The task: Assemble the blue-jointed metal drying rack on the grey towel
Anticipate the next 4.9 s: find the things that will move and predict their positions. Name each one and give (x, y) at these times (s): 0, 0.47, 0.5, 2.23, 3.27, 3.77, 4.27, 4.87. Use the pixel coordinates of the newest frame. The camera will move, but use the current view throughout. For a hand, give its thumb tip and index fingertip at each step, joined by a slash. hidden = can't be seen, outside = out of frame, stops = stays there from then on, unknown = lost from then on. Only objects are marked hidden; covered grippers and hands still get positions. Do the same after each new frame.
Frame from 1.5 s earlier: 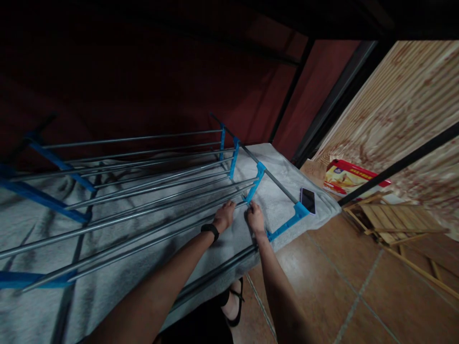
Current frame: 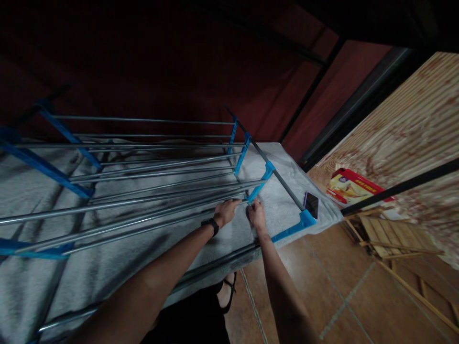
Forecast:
blue-jointed metal drying rack: (169, 189) (168, 190) (168, 190) (166, 190) (165, 189) (167, 190) (159, 207) (159, 207)
silver metal rod: (169, 225) (169, 224) (168, 225) (167, 224) (164, 224) (164, 225) (160, 236) (160, 236)
left hand: (235, 207)/(242, 202) (235, 207)/(242, 202) (235, 207)/(242, 202) (241, 197)/(245, 193) (244, 200)/(251, 194) (244, 203)/(250, 192) (175, 277)/(184, 267) (165, 289)/(173, 286)
right hand: (251, 208)/(249, 202) (251, 208)/(249, 202) (251, 208)/(249, 202) (247, 206)/(246, 200) (248, 197)/(249, 191) (249, 200)/(248, 192) (237, 260)/(233, 243) (226, 258)/(224, 258)

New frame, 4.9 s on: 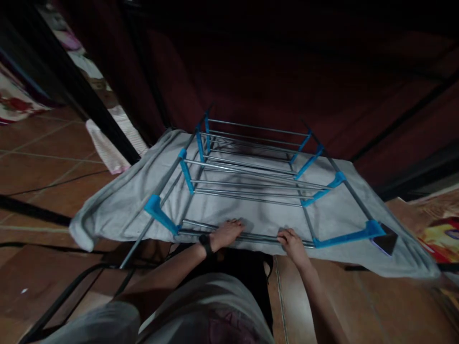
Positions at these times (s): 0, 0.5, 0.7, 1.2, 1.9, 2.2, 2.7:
silver metal rod: (247, 235) (246, 223) (236, 220) (242, 226) (243, 224) stops
left hand: (239, 234)/(242, 235) (236, 227)/(244, 225) (229, 228)/(241, 222) (225, 229)/(236, 223) stops
right hand: (280, 238)/(277, 238) (279, 236)/(274, 232) (276, 235)/(271, 228) (266, 234)/(261, 228) stops

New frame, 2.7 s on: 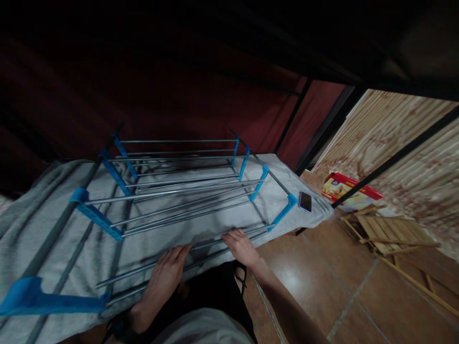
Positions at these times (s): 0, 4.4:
left hand: (177, 260)/(191, 247) (93, 208)/(108, 205)
right hand: (226, 242)/(220, 239) (261, 184)/(253, 184)

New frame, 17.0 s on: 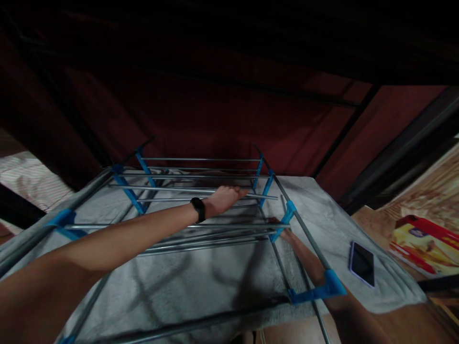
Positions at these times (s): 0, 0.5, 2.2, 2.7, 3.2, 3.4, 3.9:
silver metal rod: (197, 192) (211, 179) (191, 331) outside outside outside outside
left hand: (234, 196)/(249, 192) (247, 189)/(270, 177) outside unknown

